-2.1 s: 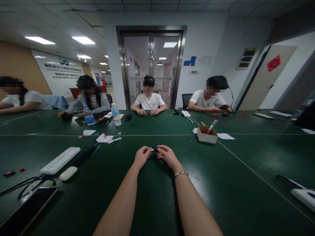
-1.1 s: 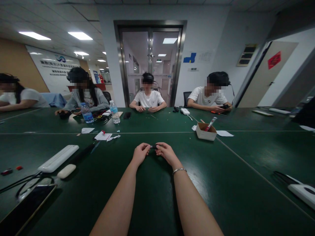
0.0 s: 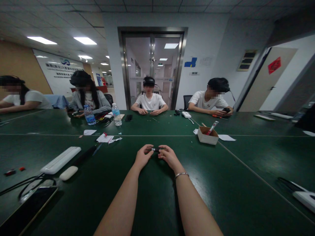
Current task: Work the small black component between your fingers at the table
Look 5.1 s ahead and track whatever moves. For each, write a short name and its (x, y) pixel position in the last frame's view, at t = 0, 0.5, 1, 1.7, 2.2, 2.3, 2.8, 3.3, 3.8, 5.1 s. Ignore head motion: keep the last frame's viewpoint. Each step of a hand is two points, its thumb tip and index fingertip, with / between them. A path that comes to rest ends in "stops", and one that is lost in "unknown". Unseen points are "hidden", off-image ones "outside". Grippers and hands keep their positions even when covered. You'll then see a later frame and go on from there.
left hand: (153, 151)/(153, 147) (152, 149)/(152, 153) (153, 150)/(152, 147) (152, 148)/(152, 153) stops

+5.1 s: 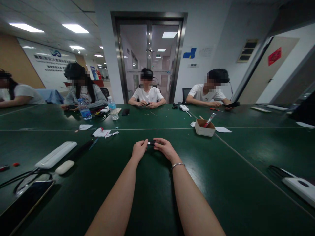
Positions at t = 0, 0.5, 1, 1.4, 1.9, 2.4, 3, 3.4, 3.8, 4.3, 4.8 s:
left hand: (148, 139)/(147, 148) (148, 140)/(147, 149) (148, 140)/(148, 148) (149, 141)/(149, 145) (150, 142)/(150, 140) (149, 140)/(149, 143) stops

